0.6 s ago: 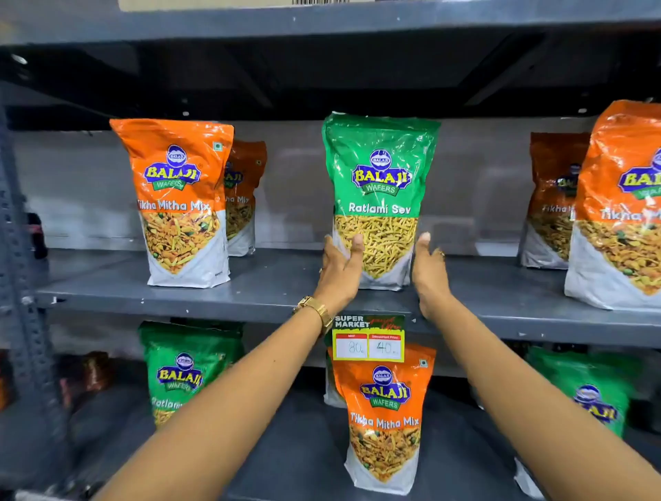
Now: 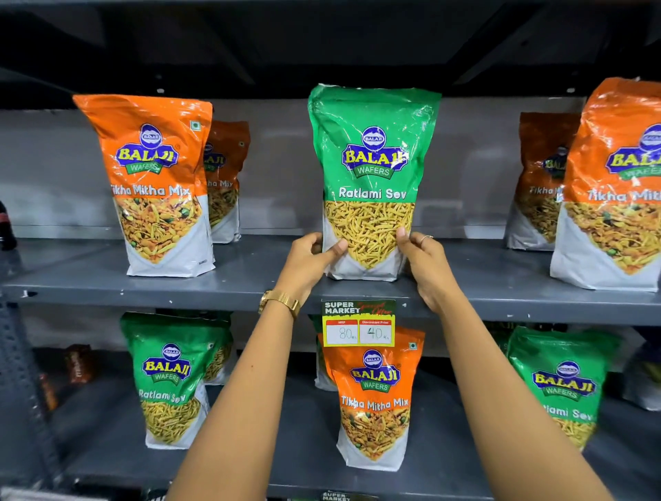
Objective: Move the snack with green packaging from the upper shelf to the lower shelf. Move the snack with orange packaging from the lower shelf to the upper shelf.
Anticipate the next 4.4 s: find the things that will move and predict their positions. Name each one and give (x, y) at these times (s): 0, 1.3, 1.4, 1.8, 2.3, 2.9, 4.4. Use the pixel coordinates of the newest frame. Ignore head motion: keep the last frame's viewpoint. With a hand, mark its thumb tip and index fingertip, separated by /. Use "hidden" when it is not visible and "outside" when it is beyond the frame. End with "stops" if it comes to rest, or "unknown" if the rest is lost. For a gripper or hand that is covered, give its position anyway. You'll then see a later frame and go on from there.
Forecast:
green Balaji Ratlami Sev packet: (371, 184) (280, 407) (279, 401) (281, 374) (278, 369) stops
orange Balaji Tikha Mitha Mix packet: (374, 398) (374, 398) (374, 398) (374, 398) (374, 398) (420, 438) (367, 192)
left hand: (345, 243)/(341, 238) (277, 488)/(255, 457) (273, 470)/(256, 447) (278, 430)/(257, 409) (349, 442)/(326, 418) (395, 499)/(384, 465) (355, 255)/(338, 229)
right hand: (396, 229)/(385, 238) (302, 467)/(305, 440) (304, 455)/(307, 433) (308, 422)/(318, 399) (378, 426)/(416, 417) outside/(439, 487) (390, 232)/(386, 224)

